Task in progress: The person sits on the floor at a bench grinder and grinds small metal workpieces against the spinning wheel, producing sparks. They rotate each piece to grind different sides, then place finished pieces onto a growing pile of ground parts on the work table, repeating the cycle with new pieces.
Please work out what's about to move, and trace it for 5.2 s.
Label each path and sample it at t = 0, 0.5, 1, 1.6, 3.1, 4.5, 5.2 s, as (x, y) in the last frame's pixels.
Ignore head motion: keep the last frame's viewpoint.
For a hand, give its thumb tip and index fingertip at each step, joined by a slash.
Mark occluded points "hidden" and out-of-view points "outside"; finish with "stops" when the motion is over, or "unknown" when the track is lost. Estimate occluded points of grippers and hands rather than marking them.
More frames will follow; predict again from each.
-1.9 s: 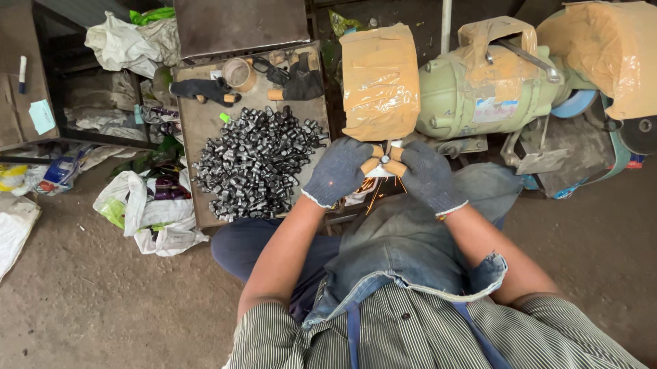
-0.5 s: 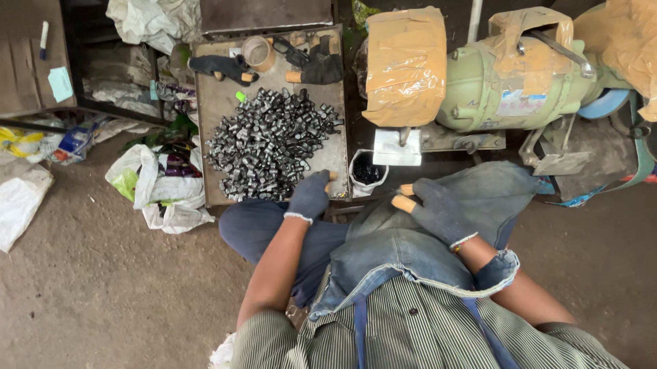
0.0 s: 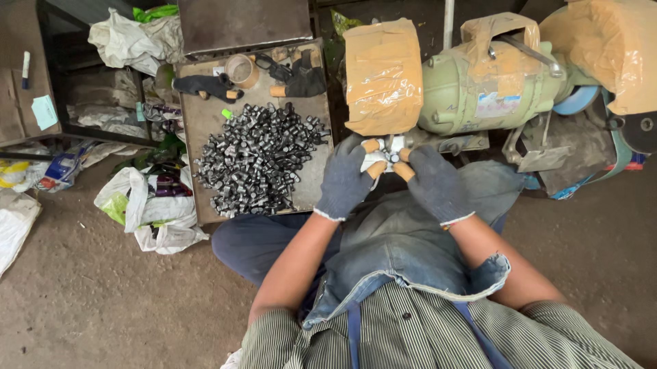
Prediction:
small metal workpiece: (393, 158) (387, 156) (381, 155) (373, 189) hidden hidden hidden
small metal workpiece: hidden hidden hidden hidden (410, 169) (377, 157) hidden
left hand: (382, 163)/(375, 145) (378, 162)/(374, 152) (369, 161)/(368, 151) (357, 190)/(360, 181) (398, 215)/(387, 162) (370, 164)/(364, 152) (304, 158)/(306, 136)
right hand: (397, 168)/(402, 155) (389, 161)/(388, 147) (386, 163)/(395, 151) (403, 196)/(402, 189) (404, 180)/(406, 163) (383, 160)/(401, 150) (413, 213)/(401, 203)

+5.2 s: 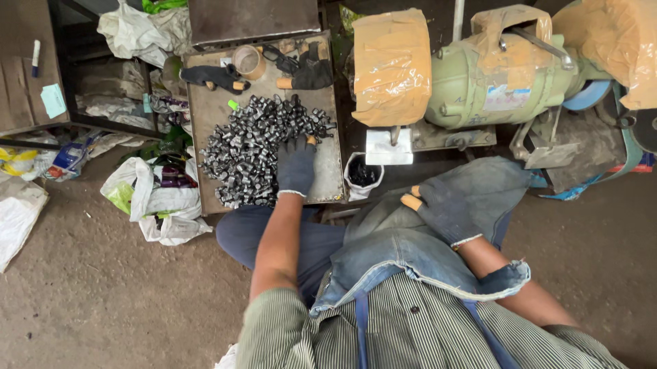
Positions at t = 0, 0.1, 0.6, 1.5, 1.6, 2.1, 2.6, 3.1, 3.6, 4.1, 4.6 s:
small metal workpiece: hidden hidden hidden (396, 148) (395, 149) (386, 148) (388, 185) hidden hidden hidden hidden
left hand: (309, 151)/(312, 128) (309, 149)/(311, 127) (356, 194)/(342, 178) (383, 150)/(379, 142) (384, 154)/(381, 146) (365, 153)/(370, 144) (378, 189)/(375, 174) (333, 165)/(336, 150) (384, 164)/(375, 138) (385, 157)/(378, 142) (385, 153)/(379, 145)
right hand: (417, 208)/(405, 198) (418, 209)/(405, 197) (387, 214)/(385, 181) (396, 156)/(401, 142) (396, 156)/(399, 141) (393, 155)/(403, 145) (406, 183)/(414, 170) (401, 197)/(407, 186) (406, 166)/(409, 149) (401, 168)/(409, 146) (393, 161)/(398, 146)

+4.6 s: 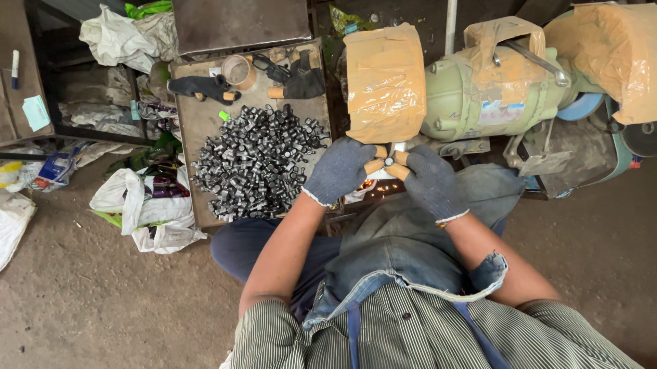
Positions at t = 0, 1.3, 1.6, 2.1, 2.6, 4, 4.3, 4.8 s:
small metal workpiece: hidden hidden hidden hidden hidden hidden (361, 198) (393, 164)
left hand: (380, 165)/(374, 156) (387, 224)/(386, 206) (387, 223)/(388, 201) (378, 233)/(387, 203) (377, 214)/(393, 203) (311, 174)/(304, 157) (358, 199)/(349, 171) (381, 173)/(374, 149)
right hand: (389, 173)/(393, 158) (422, 236)/(407, 211) (424, 245)/(385, 220) (414, 261)/(381, 215) (412, 307)/(387, 274) (412, 204)/(395, 199) (388, 209)/(375, 200) (394, 177)/(399, 166)

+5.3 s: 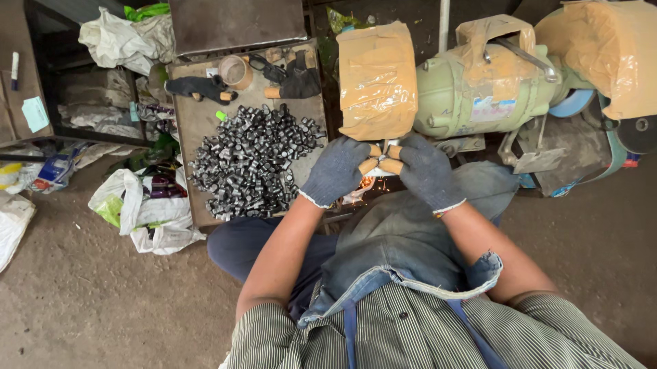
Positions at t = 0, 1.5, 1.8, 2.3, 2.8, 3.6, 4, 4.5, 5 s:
small metal workpiece: hidden hidden (373, 205) (390, 165) (387, 159) (375, 159) (376, 185) hidden hidden
left hand: (372, 165)/(367, 157) (318, 184)/(318, 165) (374, 204)/(363, 168) (378, 167)/(369, 148) (376, 159)/(372, 151) (354, 167)/(363, 154) (367, 194)/(361, 183) (299, 170)/(296, 157) (376, 188)/(371, 166)
right hand: (385, 167)/(385, 154) (377, 218)/(378, 189) (374, 225)/(372, 199) (391, 176)/(399, 162) (390, 166)/(392, 153) (386, 169)/(397, 156) (393, 188)/(398, 176) (400, 212)/(404, 201) (390, 184)/(390, 171)

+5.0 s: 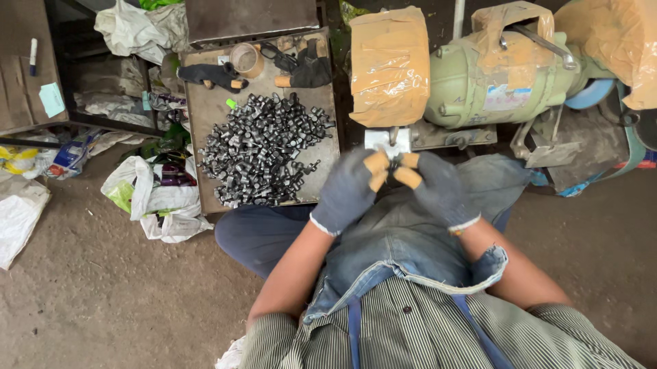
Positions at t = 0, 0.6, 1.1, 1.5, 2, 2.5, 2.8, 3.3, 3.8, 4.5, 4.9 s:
small metal workpiece: (393, 166) (392, 149) (385, 148) (389, 180) hidden hidden hidden hidden hidden hidden hidden
small metal workpiece: hidden hidden hidden hidden hidden (397, 155) (395, 148) (386, 148) (385, 170) hidden hidden
left hand: (384, 178)/(381, 155) (381, 154)/(379, 145) (369, 153)/(372, 144) (380, 193)/(377, 173) (325, 162)/(317, 146) (382, 164)/(368, 139) (387, 153)/(383, 134) (372, 152)/(371, 145) (369, 183)/(367, 168) (344, 172)/(346, 158) (384, 160)/(376, 138)
right hand: (399, 173)/(399, 161) (396, 158)/(400, 145) (390, 155)/(403, 146) (405, 189)/(406, 179) (397, 208)/(401, 192) (401, 171)/(406, 154) (397, 157)/(402, 145) (392, 157)/(403, 147) (399, 173)/(409, 161) (395, 199)/(399, 177) (404, 164)/(406, 151)

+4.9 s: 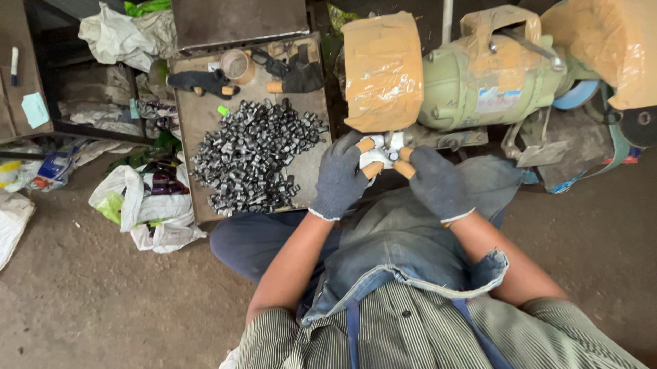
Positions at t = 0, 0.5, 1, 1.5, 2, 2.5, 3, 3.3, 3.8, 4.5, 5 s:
small metal workpiece: (393, 156) (388, 152) (380, 152) (388, 196) (374, 188) hidden hidden hidden hidden hidden hidden
small metal workpiece: hidden hidden hidden hidden hidden hidden (393, 176) (393, 163) (390, 150) (379, 151) (380, 163)
left hand: (379, 164)/(371, 142) (374, 156)/(374, 149) (353, 161)/(364, 149) (374, 218)/(377, 201) (358, 207)/(354, 196) (299, 167)/(295, 159) (383, 206)/(394, 182) (381, 170)/(382, 152) (382, 153)/(376, 140) (363, 156)/(362, 149) (366, 179)/(361, 166)
right hand: (399, 167)/(401, 153) (393, 161)/(393, 146) (386, 161)/(395, 149) (399, 210)/(393, 196) (400, 210)/(400, 192) (396, 206)/(398, 190) (401, 179)/(395, 166) (396, 174)/(399, 158) (393, 159)/(398, 145) (387, 160)/(396, 152) (399, 171)/(395, 164)

